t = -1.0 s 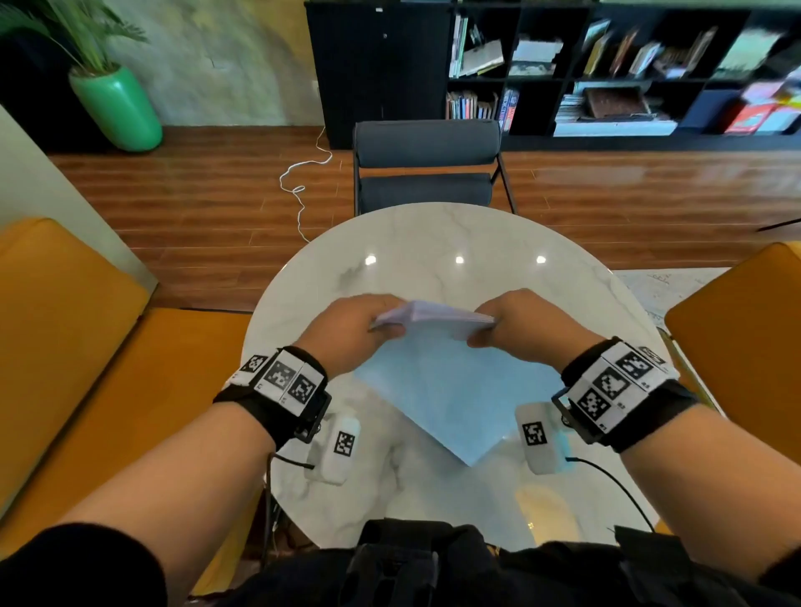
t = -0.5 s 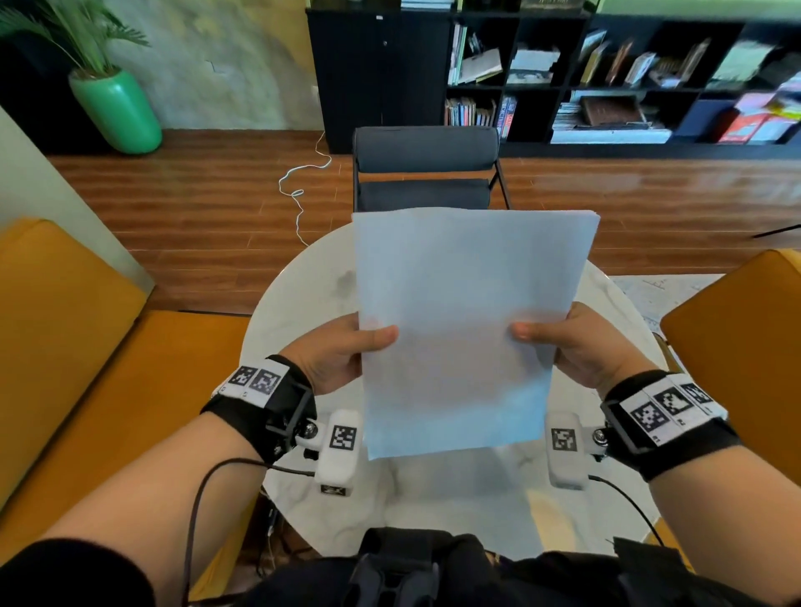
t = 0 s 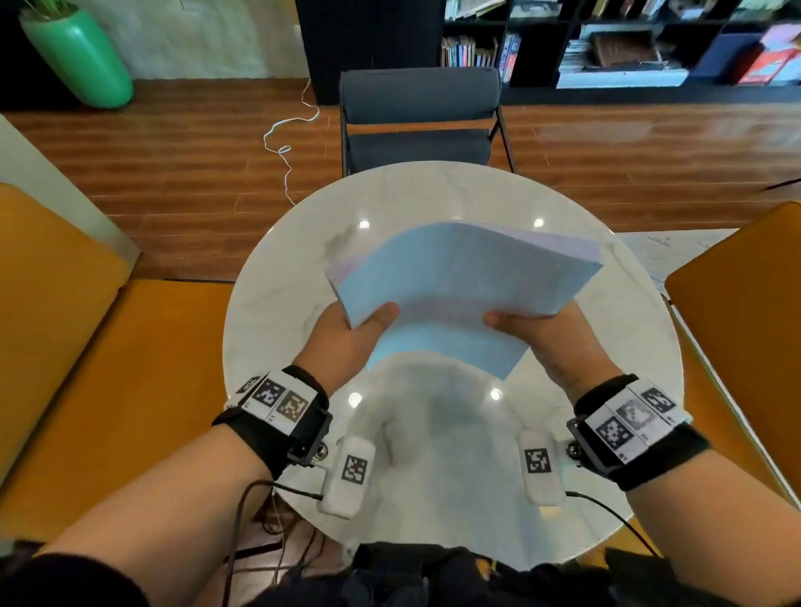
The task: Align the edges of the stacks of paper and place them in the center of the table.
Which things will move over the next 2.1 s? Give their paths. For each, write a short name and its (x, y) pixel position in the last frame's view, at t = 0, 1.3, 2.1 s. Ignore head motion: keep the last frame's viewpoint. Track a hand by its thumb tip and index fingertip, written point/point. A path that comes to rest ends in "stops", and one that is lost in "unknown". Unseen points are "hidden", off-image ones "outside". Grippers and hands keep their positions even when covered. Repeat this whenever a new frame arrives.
stack of white paper: (457, 294) (434, 309) (434, 307)
left hand: (394, 303)/(393, 295) (397, 340)/(366, 311) (392, 349)/(413, 312)
right hand: (487, 322)/(495, 294) (482, 342)/(500, 313) (482, 350)/(460, 318)

